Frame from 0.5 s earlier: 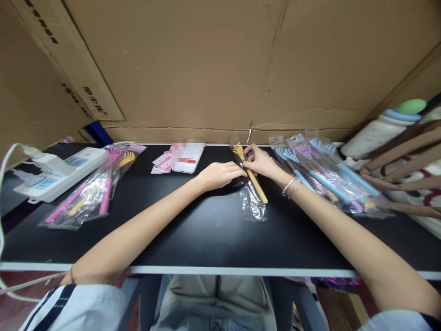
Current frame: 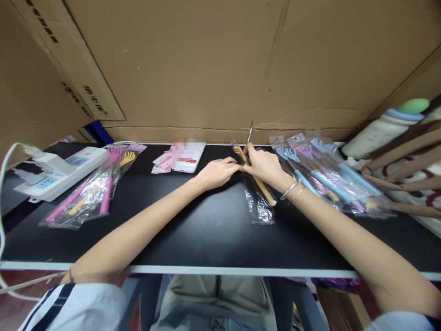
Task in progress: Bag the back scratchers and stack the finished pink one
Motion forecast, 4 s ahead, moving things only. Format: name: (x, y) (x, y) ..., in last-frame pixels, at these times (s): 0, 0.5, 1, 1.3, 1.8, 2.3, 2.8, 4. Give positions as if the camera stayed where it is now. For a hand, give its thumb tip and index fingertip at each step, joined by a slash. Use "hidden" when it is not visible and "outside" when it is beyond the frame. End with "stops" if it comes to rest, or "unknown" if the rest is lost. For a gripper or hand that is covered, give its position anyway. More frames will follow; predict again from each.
yellow back scratcher in clear bag: (256, 179) (252, 178) (241, 168) (238, 165) (233, 168) (236, 179) (233, 183) (232, 189)
left hand: (232, 172)/(239, 170) (238, 180)/(245, 170) (241, 162)/(243, 161) (239, 162)/(239, 157) (234, 161)/(232, 157) (241, 177)/(236, 165) (237, 182)/(228, 175) (236, 179)/(219, 182)
right hand: (243, 164)/(246, 152) (237, 157)/(240, 157) (241, 157)/(237, 146) (246, 144)/(247, 140) (236, 163)/(233, 162) (237, 163)/(240, 155) (236, 169)/(241, 158) (263, 159)/(264, 159)

